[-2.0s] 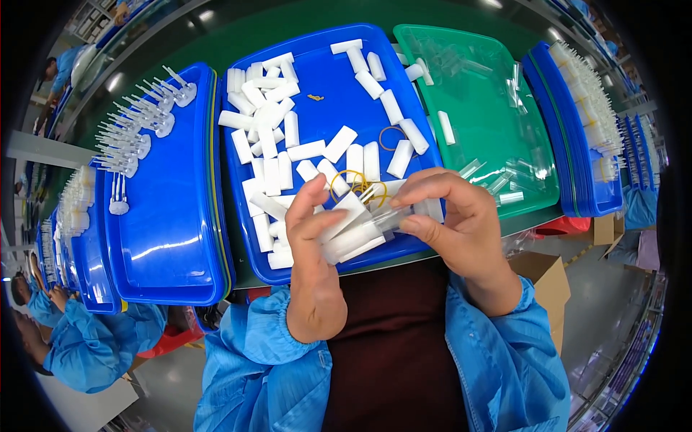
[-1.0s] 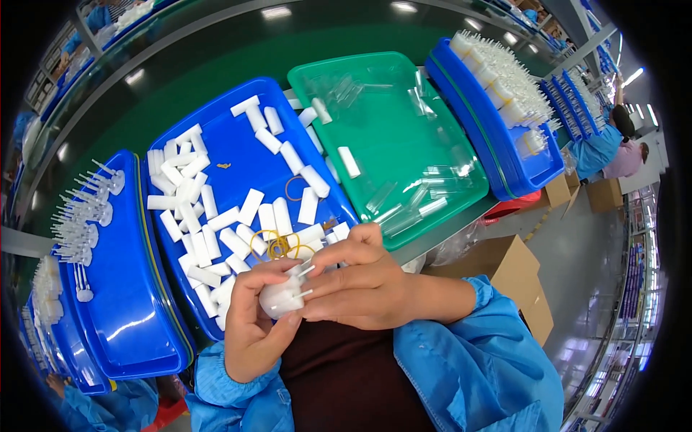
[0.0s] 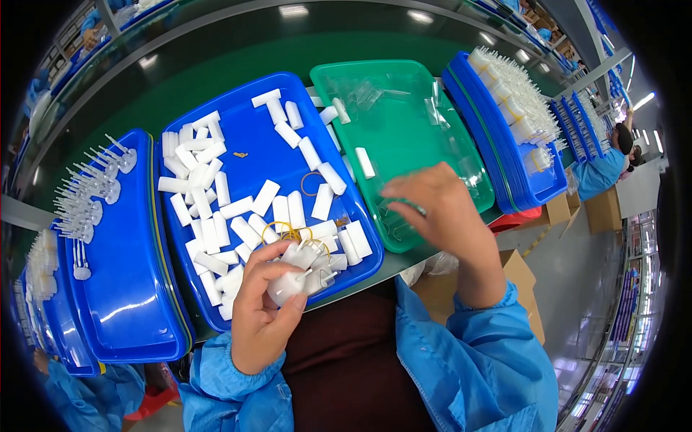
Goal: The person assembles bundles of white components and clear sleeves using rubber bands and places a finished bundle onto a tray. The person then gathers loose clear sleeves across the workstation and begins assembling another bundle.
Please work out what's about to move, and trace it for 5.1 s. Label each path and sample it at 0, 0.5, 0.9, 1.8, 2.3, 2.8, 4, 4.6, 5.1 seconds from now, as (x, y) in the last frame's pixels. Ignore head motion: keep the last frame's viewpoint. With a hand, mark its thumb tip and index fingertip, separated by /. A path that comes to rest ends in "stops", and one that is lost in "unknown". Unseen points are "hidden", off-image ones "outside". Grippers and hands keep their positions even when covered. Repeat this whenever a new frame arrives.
bundle of white components: (296, 276) (279, 267) (277, 269) (273, 272) (277, 273) (280, 275) (277, 275) stops
clear plastic sleeve: hidden hidden (360, 226) (317, 243) (310, 255) (322, 253) (311, 260) (306, 266) (301, 270)
left hand: (304, 299)/(299, 274) (291, 283)/(276, 257) (293, 284)/(280, 262) (284, 290)/(274, 269) (289, 291)/(278, 270) (291, 292)/(281, 271) (292, 290)/(279, 267) (293, 287)/(277, 270) (288, 289)/(278, 275)
right hand: (394, 216)/(388, 201) (407, 194)/(400, 178) (367, 241)/(363, 215) (330, 253)/(324, 226) (327, 256)/(316, 227) (332, 248)/(334, 233) (323, 260)/(317, 240) (323, 265)/(317, 245) (322, 268)/(316, 246)

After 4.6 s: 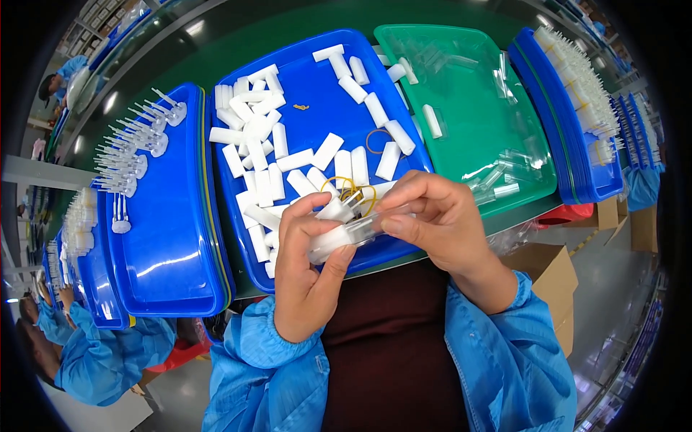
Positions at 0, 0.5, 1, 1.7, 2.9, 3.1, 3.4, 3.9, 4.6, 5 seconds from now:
bundle of white components: (333, 231) (331, 236) (333, 235) (335, 239) (321, 243) (301, 246) (307, 265) (293, 267) (270, 258) (277, 257)
left hand: (349, 247)/(335, 228) (345, 249)/(336, 233) (345, 246)/(339, 236) (311, 288)/(313, 206) (333, 269)/(319, 245) (319, 274)/(301, 254) (320, 288)/(309, 277) (302, 286)/(282, 275) (284, 274)/(268, 266) (290, 274)/(273, 265)
right hand: (387, 227)/(382, 204) (385, 229)/(381, 205) (384, 235)/(382, 210) (377, 246)/(380, 223) (488, 210)/(491, 198) (487, 210)/(493, 192) (487, 213)/(495, 192) (477, 212)/(488, 188) (480, 229)/(481, 220) (480, 245)/(478, 234)

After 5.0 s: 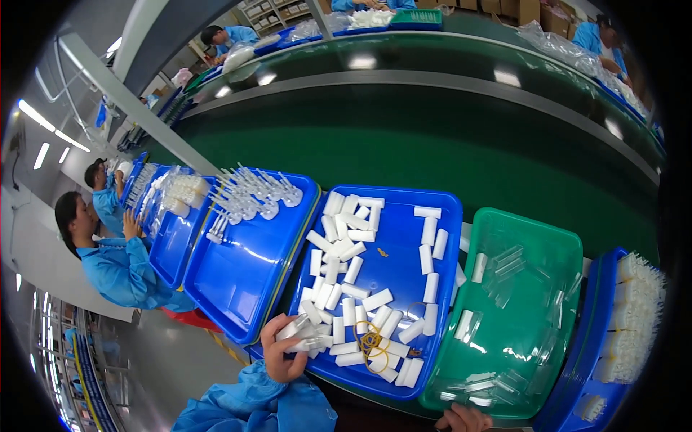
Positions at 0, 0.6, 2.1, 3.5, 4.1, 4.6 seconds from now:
bundle of white components: (304, 335) (307, 329) (303, 333) (338, 357) (346, 371) (342, 366)
left hand: (305, 349)/(297, 339) (307, 331)/(299, 323) (301, 343)/(294, 330) (337, 374)/(343, 359) (344, 385)/(353, 370) (341, 383)/(349, 368)
right hand: (443, 416)/(444, 409) (452, 398)/(447, 400) (441, 400)/(447, 397) (454, 391)/(464, 379) (458, 381)/(466, 368) (468, 362)/(475, 347)

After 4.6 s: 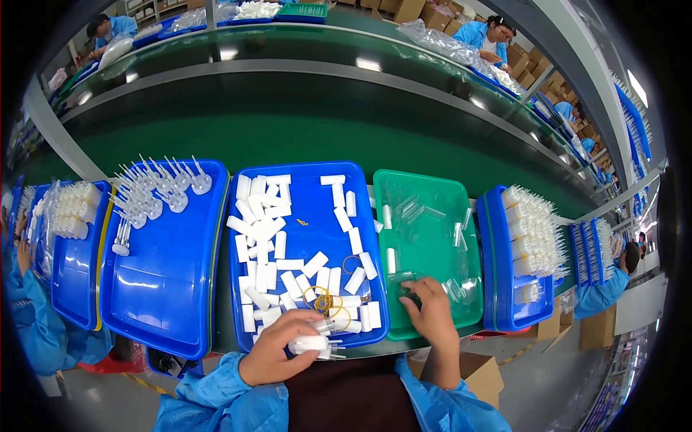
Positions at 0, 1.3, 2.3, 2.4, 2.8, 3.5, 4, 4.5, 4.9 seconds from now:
bundle of white components: (310, 340) (303, 313) (302, 313) (302, 313) (303, 315) (303, 314) (303, 317) (303, 318) (309, 316)
clear plastic sleeve: hidden (358, 293) (359, 292) (361, 292) (354, 297) (337, 309) (339, 314) stops
left hand: (319, 356)/(319, 339) (312, 330)/(308, 311) (312, 325)/(309, 312) (312, 325)/(309, 312) (315, 328)/(310, 313) (316, 329)/(311, 315) (313, 325)/(308, 315) (315, 326)/(311, 318) (318, 329)/(315, 315)
right hand: (406, 300)/(407, 285) (354, 295)/(359, 267) (361, 293)/(357, 278) (363, 292)/(360, 277) (358, 299)/(359, 281) (343, 307)/(341, 294) (343, 315)/(345, 300) stops

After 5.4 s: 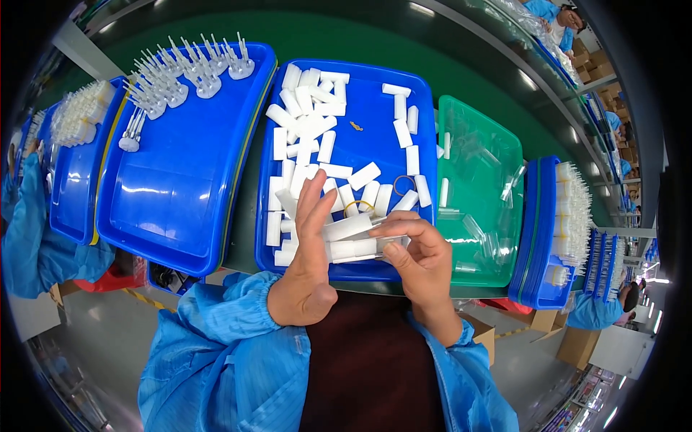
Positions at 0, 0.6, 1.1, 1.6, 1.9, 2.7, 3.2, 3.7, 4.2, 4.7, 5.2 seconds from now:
bundle of white components: (349, 239) (364, 253) (343, 283) (315, 257) (321, 275) (336, 251) (354, 261) (361, 264) (356, 236) (360, 248) (364, 252)
yellow rubber band: hidden hidden hidden (360, 219) (367, 250) (316, 264) (338, 271) (349, 268) (358, 236) (365, 249) (371, 252)
left hand: (332, 294)/(329, 188) (318, 304)/(344, 189) (352, 320)/(374, 272) (343, 280)/(336, 248) (341, 311)/(351, 271) (360, 287)/(331, 182) (364, 275)/(335, 177) (361, 280)/(370, 198) (348, 244)/(360, 217) (354, 260)/(367, 235) (359, 266)/(371, 239)
right hand: (382, 246)/(385, 232) (378, 283)/(381, 269) (384, 248)/(394, 221) (374, 222)/(377, 216) (378, 239)/(379, 232) (431, 356)/(408, 359) (411, 258)/(396, 212) (356, 278)/(360, 239) (384, 250)/(376, 219) (383, 261)/(385, 231) (389, 263)/(390, 239)

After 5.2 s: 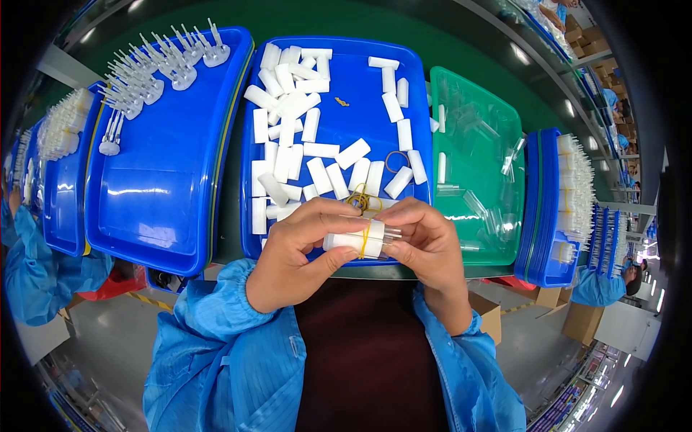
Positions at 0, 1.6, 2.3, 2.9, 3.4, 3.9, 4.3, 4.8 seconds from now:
left hand: (353, 253)/(365, 224) (347, 235)/(353, 202) (349, 250)/(358, 212) (351, 250)/(358, 210) (350, 252)/(350, 210) (351, 256)/(350, 214) (353, 260)/(358, 216) (348, 262)/(354, 232)
right hand: (386, 248)/(386, 222) (385, 242)/(380, 207) (386, 247)/(383, 217) (383, 248)/(385, 224) (391, 261)/(384, 226) (383, 255)/(378, 227) (380, 254)/(381, 223) (377, 260)/(374, 223)

